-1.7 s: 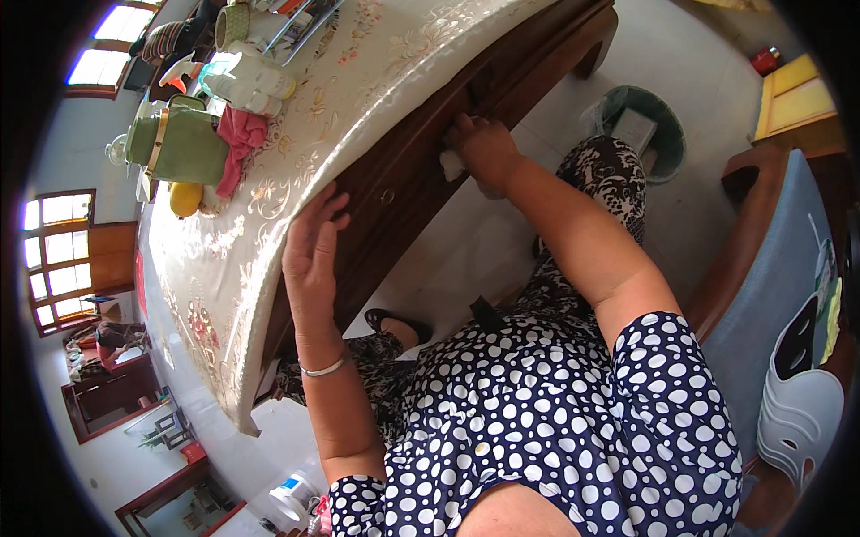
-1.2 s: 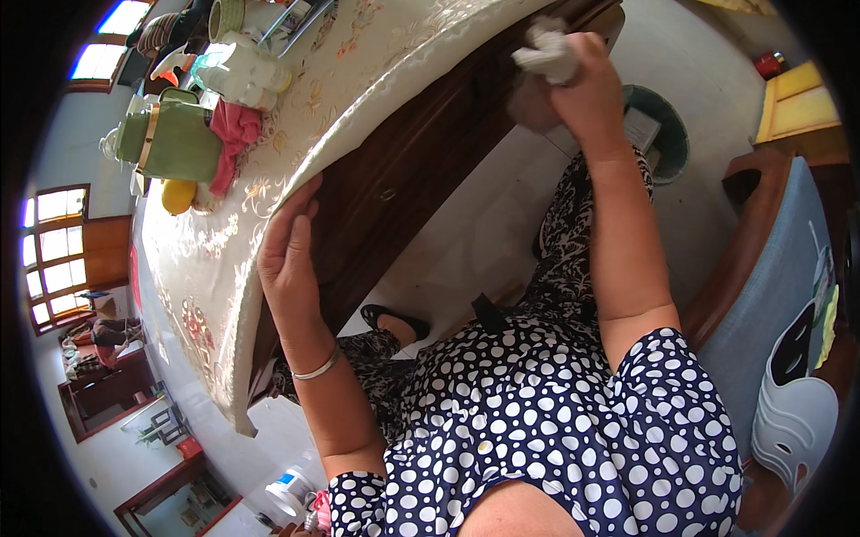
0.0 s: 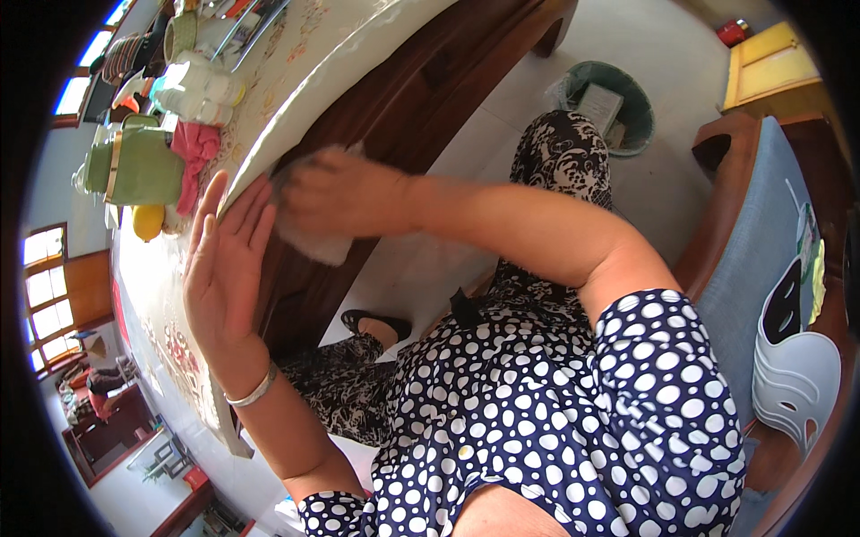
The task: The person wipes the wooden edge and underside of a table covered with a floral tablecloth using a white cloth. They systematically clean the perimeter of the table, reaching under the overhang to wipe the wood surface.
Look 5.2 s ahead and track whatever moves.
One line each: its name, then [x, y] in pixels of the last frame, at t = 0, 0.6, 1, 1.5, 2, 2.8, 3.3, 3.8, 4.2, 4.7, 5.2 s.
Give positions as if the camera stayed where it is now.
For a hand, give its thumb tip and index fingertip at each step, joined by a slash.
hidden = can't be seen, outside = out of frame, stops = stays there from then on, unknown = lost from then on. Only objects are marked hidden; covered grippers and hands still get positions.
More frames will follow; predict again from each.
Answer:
white wiping cloth: [316, 235] [487, 11] [474, 29] [388, 144] [336, 251] [459, 85] [481, 82] [448, 94] [397, 173] [388, 212] [492, 58]
floral tablecloth: [249, 148] [259, 164] [259, 164] [259, 164] [259, 164] [259, 164] [281, 154] [268, 144] stops
left hand: [203, 219]/[229, 176] [337, 262]/[345, 221] [300, 256]/[266, 213] [278, 292]/[252, 269] [252, 313]/[230, 302] [295, 296]/[292, 263] [356, 183]/[359, 154] [356, 130]/[352, 90] [365, 124]/[356, 87] [362, 125]/[353, 92] [350, 129]/[345, 94]
right hand: [320, 218]/[293, 215] outside [483, 7]/outside [394, 131]/[370, 116] [290, 301]/[270, 294] [466, 65]/[452, 45] [495, 18]/[502, 2] [446, 96]/[469, 55] [402, 188]/[407, 150] [394, 218]/[381, 208] [509, 56]/[503, 38]

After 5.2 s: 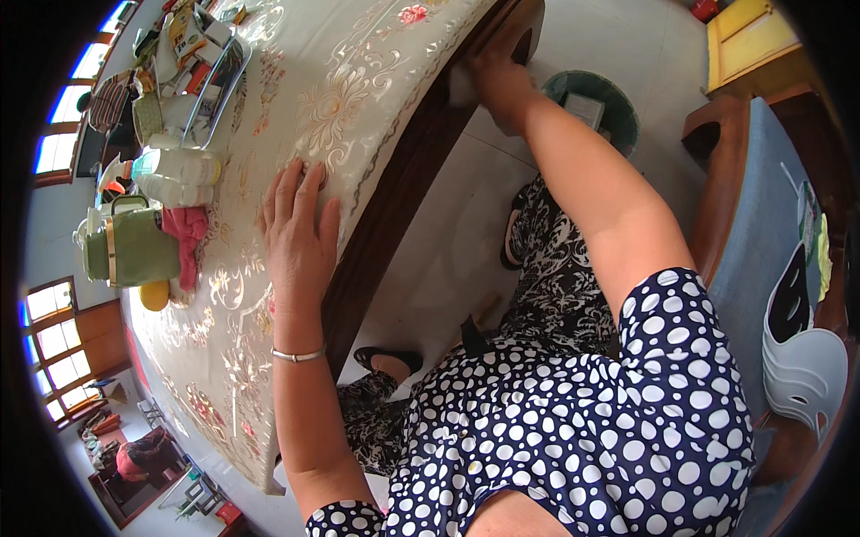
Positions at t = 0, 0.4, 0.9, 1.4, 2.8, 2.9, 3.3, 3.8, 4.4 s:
white wiping cloth: [465, 86] [485, 82] [426, 187] [381, 307] [450, 196] [438, 225] [405, 301] [437, 226] [474, 71]
left hand: [327, 200]/[316, 165] [329, 201]/[318, 166] [330, 198]/[319, 165] [331, 195]/[320, 162] [329, 202]/[317, 168] [329, 197]/[319, 163] [343, 191]/[330, 157] [328, 197]/[318, 165] [321, 206]/[314, 171]
right hand: [482, 82]/[474, 62] [478, 42]/[490, 45] [408, 152]/[422, 143] [376, 292]/[380, 281] [438, 185]/[441, 185] [431, 209]/[432, 207] [392, 298]/[393, 284] [423, 211]/[430, 205] [462, 79]/[479, 49]

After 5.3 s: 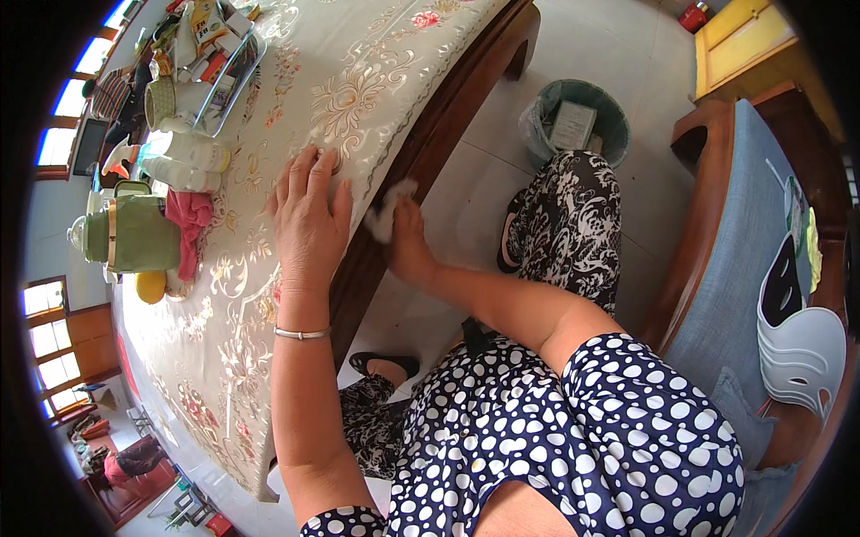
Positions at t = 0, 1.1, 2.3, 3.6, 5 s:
white wiping cloth: [387, 215] [432, 145] [385, 221] [482, 75] [383, 246]
right hand: [394, 243]/[396, 197] [443, 121]/[450, 103] [405, 222]/[390, 210] [496, 73]/[488, 55] [396, 240]/[390, 236]

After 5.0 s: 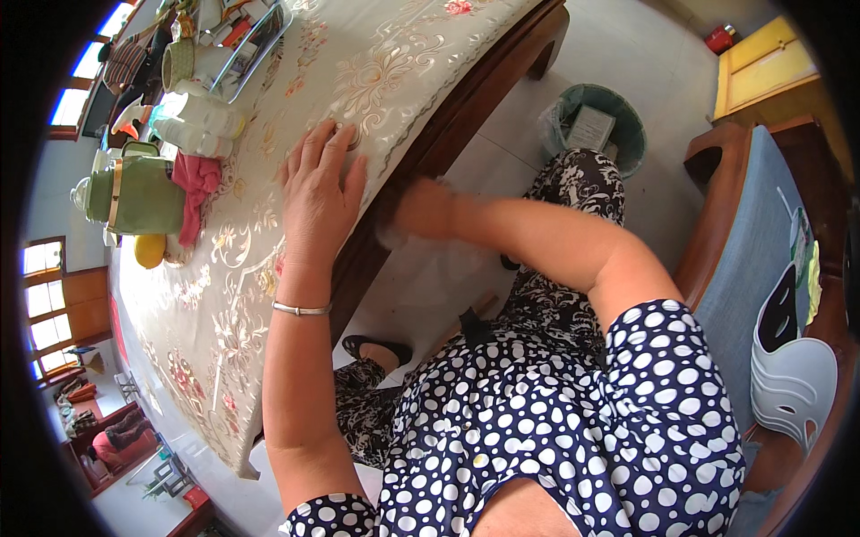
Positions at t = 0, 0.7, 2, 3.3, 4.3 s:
white wiping cloth: [394, 228] [505, 73] [345, 294] [433, 153] [348, 286]
right hand: [408, 224]/[402, 218] [523, 64]/[504, 46] [344, 297]/[339, 291] [454, 146]/[446, 138] [333, 313]/[329, 307]

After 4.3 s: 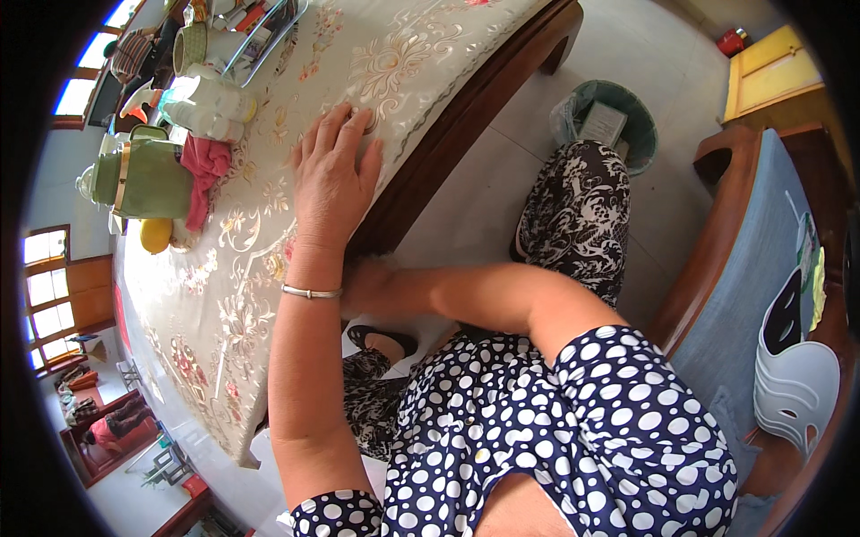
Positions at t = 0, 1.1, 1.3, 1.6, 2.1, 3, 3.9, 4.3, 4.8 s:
white wiping cloth: [356, 275] [443, 142] [404, 199] [367, 272] [367, 267] [458, 121] [371, 271] [378, 249] [452, 140]
right hand: [340, 301]/[336, 296] [464, 141]/[458, 131] [419, 194]/[415, 186] [365, 278]/[365, 270] [334, 303]/[329, 295] [482, 116]/[476, 109] [332, 310]/[328, 307] [379, 261]/[370, 251] [460, 133]/[447, 122]

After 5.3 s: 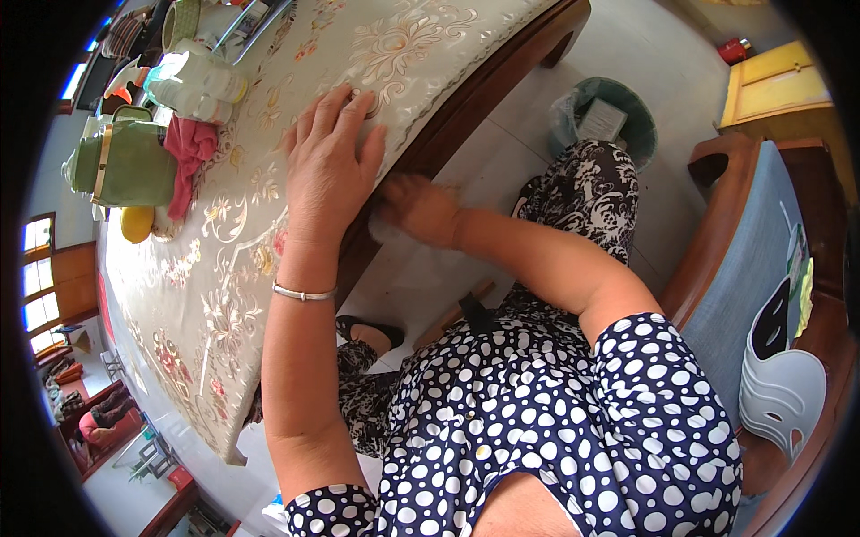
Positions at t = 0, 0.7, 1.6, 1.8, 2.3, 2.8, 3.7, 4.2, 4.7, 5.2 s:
white wiping cloth: [384, 224] [381, 223] [490, 81] [472, 94] [484, 101] [443, 201] hidden hidden [507, 132] [678, 123]
left hand: [375, 131]/[366, 97] [371, 132]/[363, 99] [367, 130]/[364, 96] [367, 129]/[363, 96] [441, 255]/[455, 231] unknown
right hand: [394, 219]/[387, 207] [382, 241]/[370, 232] [510, 67]/[496, 59] [493, 76]/[481, 70] [510, 93]/[505, 92] [450, 196]/[440, 186] [458, 199]/[441, 189] [485, 200]/[473, 202] [517, 141]/[480, 126] [681, 95]/[677, 76]

